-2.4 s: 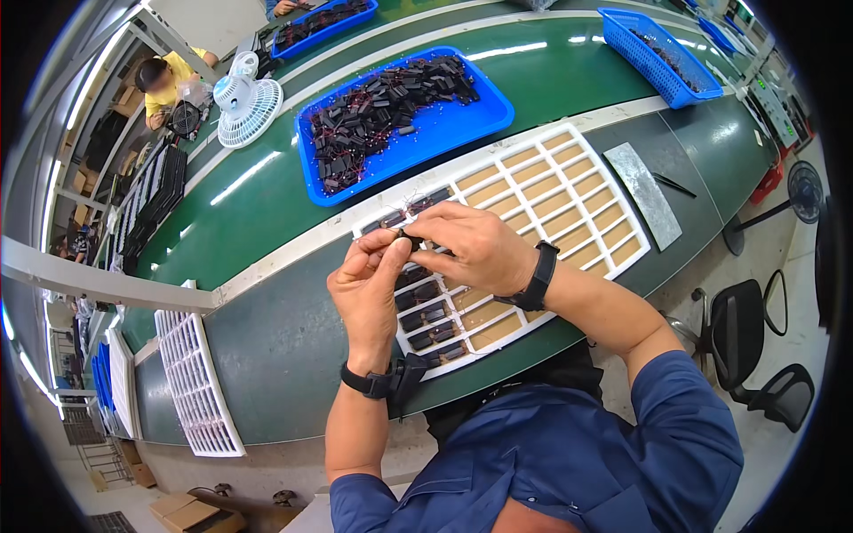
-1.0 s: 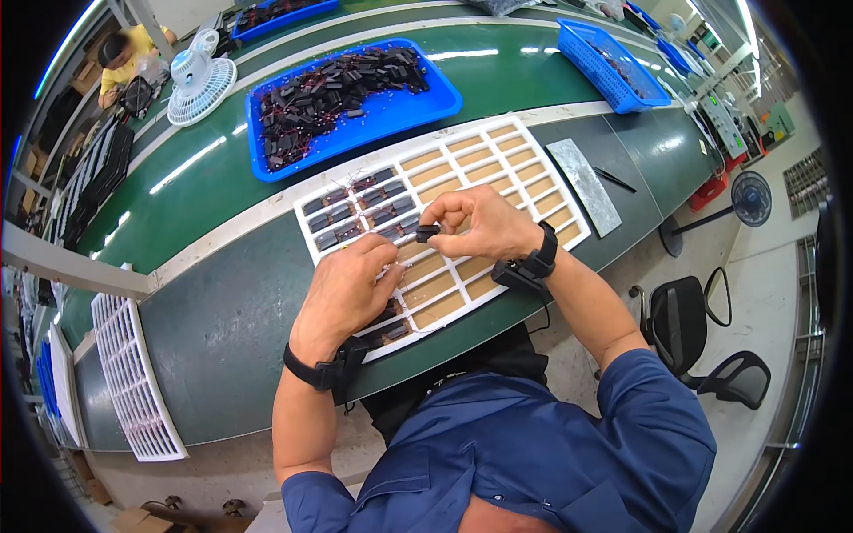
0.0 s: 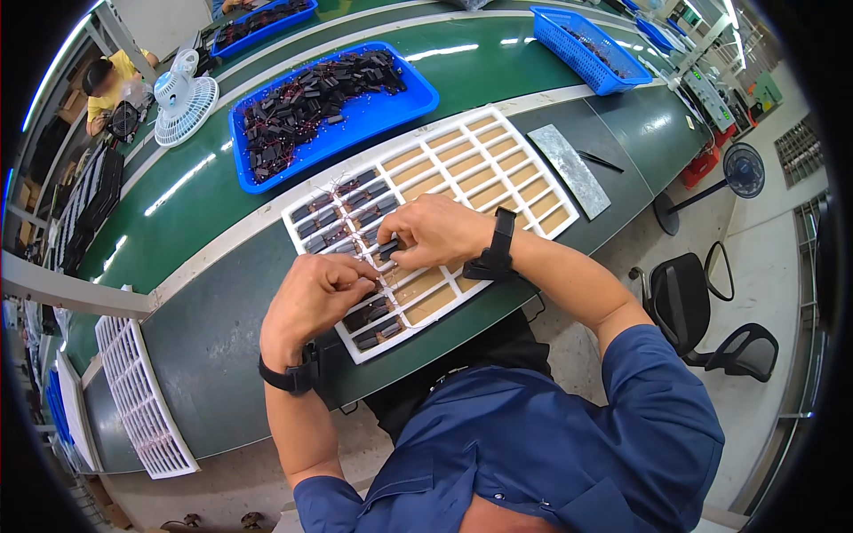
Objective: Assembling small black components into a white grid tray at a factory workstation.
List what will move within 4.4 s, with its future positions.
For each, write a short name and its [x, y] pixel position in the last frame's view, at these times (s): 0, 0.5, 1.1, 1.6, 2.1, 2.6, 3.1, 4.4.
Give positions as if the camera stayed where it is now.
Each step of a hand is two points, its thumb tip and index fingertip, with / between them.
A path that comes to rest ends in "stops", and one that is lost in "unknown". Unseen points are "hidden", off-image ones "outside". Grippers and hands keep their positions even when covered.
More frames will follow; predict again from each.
small black wired component: hidden hidden hidden hidden hidden [330, 108] [305, 188] [341, 219]
left hand: [366, 284]/[360, 284] [335, 245]/[330, 250] [307, 213]/[314, 233] [316, 214]/[319, 232] [317, 212]/[318, 230] [308, 209]/[311, 224] [322, 209]/[321, 212] [327, 222]/[321, 203]
right hand: [401, 257]/[390, 240] [386, 249]/[383, 243] [345, 120]/[345, 118] [290, 132]/[294, 128] [305, 114]/[305, 110] [330, 96]/[332, 95] [316, 175]/[316, 175] [356, 214]/[344, 200]

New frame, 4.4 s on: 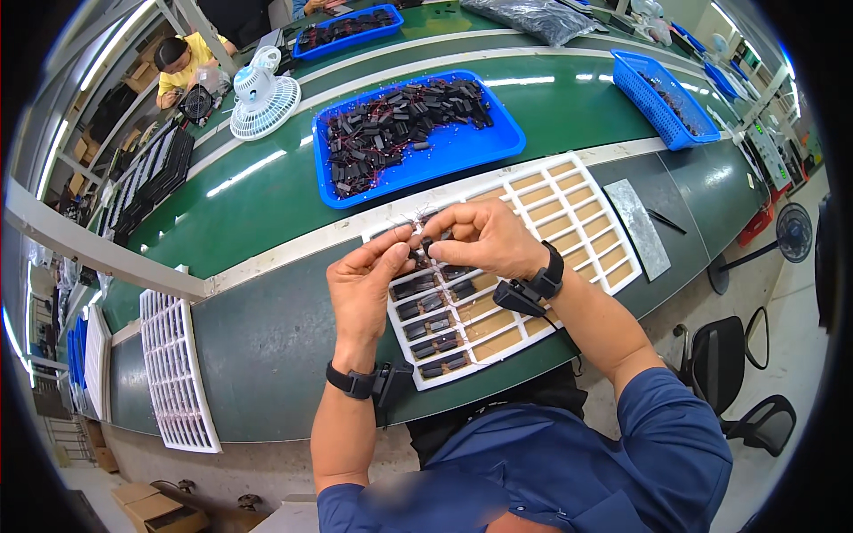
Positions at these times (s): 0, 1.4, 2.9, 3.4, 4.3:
left hand: [406, 251]/[402, 231] [404, 253]/[400, 243] [405, 250]/[404, 253] [410, 248]/[409, 239] [408, 239]/[411, 235]

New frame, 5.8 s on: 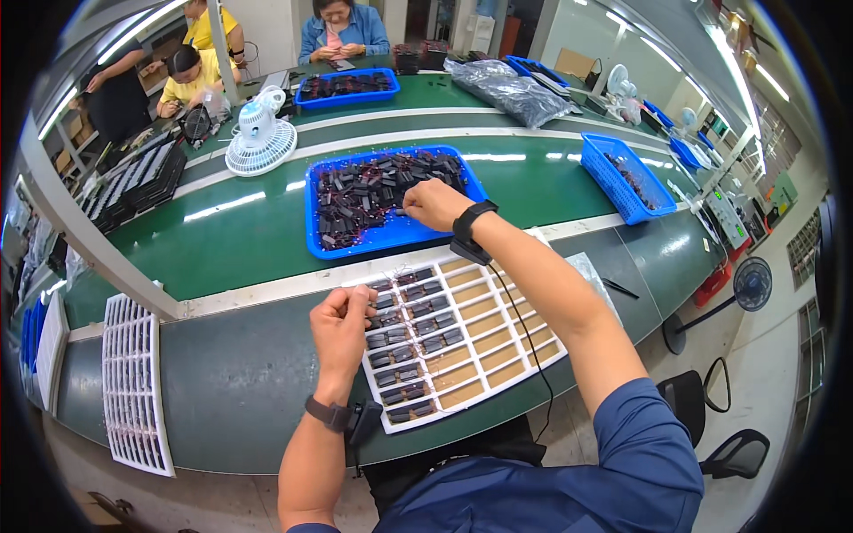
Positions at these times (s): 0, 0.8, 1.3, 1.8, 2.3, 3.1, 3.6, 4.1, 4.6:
small black wired component: hidden hidden hidden [355, 261] [390, 297] stops
small black wired component: hidden hidden hidden [369, 256] [403, 300] [416, 296] [416, 285] [405, 305] [397, 300]
left hand: [362, 288]/[374, 295] [363, 287]/[373, 292] [360, 283]/[370, 289] [362, 283]/[365, 281] [390, 306]/[387, 298] [384, 305]/[387, 317] [386, 313]/[366, 344] [386, 314]/[374, 341] [387, 312]/[378, 332]
right hand: [410, 213]/[409, 211] [401, 188]/[402, 180] [352, 212]/[353, 206] [367, 264]/[373, 251] [407, 311]/[404, 295] [412, 311]/[409, 292] [420, 295]/[408, 281] [407, 316]/[406, 294] [409, 313]/[412, 298]

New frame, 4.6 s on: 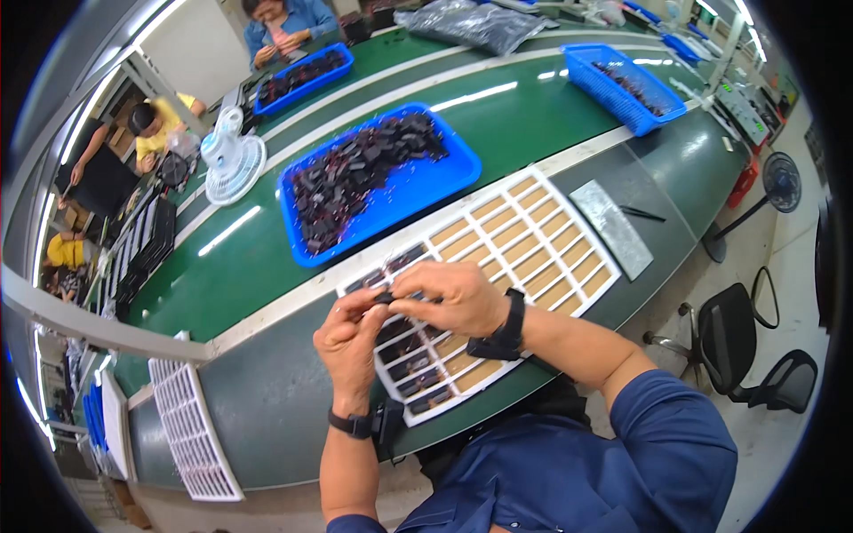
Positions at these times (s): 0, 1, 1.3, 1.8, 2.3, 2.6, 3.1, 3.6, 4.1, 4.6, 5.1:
small black wired component: [384, 298] [406, 299] [481, 321] [471, 327] [473, 330] [456, 346] [450, 346] stops
small black wired component: [389, 294] [405, 293] [480, 314] [470, 319] [472, 323] [454, 340] [448, 340] stops
left hand: [384, 307]/[380, 330] [390, 301]/[400, 310] [434, 343]/[431, 344] [428, 360]/[434, 356] [426, 347]/[426, 347] [428, 336]/[422, 339] [425, 332]/[422, 328] [404, 316]/[405, 314] [397, 316]/[383, 334] [379, 302]/[375, 320] [394, 298]/[384, 317]
right hand: [402, 307]/[402, 291] [418, 306]/[414, 286] [495, 322]/[489, 303] [486, 332]/[479, 314] [485, 333]/[478, 316] [467, 349]/[462, 333] [461, 348]/[454, 334] [455, 345]/[451, 339] [467, 304]/[464, 296] [358, 191]/[360, 187] [353, 182]/[354, 175]

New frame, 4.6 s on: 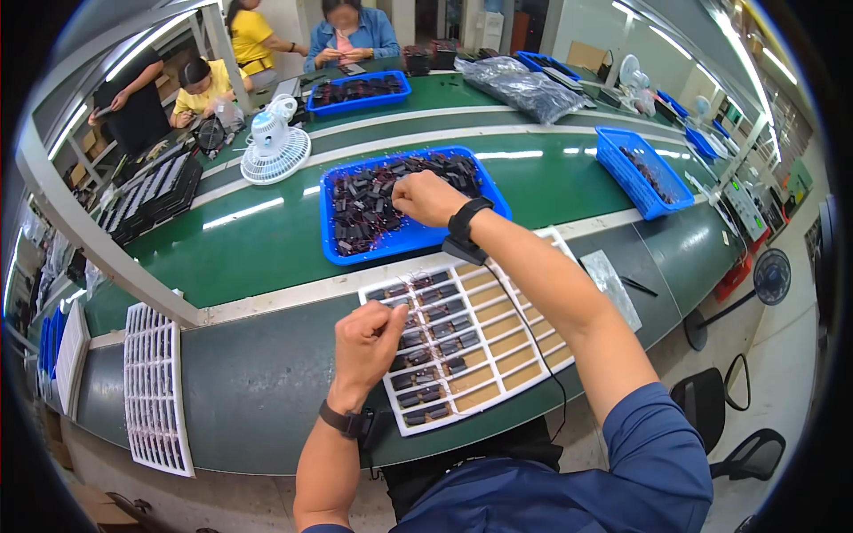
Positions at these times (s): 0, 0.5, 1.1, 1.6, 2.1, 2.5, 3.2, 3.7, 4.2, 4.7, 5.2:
small black wired component: hidden hidden hidden [398, 192] [368, 284] [364, 291] [378, 290] [378, 290] [413, 305] stops
small black wired component: hidden hidden hidden hidden hidden hidden hidden [415, 189] [428, 299] stops
left hand: [401, 310]/[391, 327] [416, 309]/[401, 325] [415, 313]/[400, 327] [406, 313]/[391, 329] [384, 295]/[375, 296] [369, 296]/[360, 284] [383, 293]/[375, 283] [379, 296]/[377, 279] [410, 315]/[411, 296] [409, 322]/[400, 328] [404, 318]/[397, 325]
right hand: [398, 208]/[398, 205] [390, 201]/[392, 194] [403, 200]/[406, 192] [403, 197]/[405, 192] [371, 286]/[368, 288] [369, 255]/[375, 262] [381, 198]/[386, 193] [419, 192]/[417, 184] [425, 314]/[420, 295] stops

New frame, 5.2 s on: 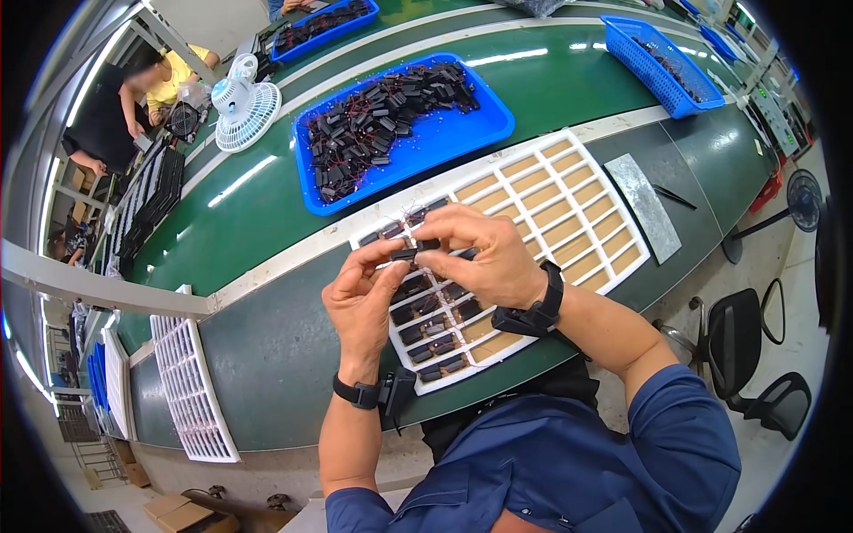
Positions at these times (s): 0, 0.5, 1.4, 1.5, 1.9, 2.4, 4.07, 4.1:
small black wired component: [404, 255] [406, 251] [407, 253] [406, 252] [403, 254] [408, 252] [421, 248] [422, 250]
left hand: [401, 264]/[393, 275] [405, 268]/[396, 290] [408, 267]/[397, 295] [408, 268]/[400, 294] [410, 269]/[409, 273] [409, 268]/[411, 266] [420, 265]/[423, 265] [419, 265]/[421, 265]

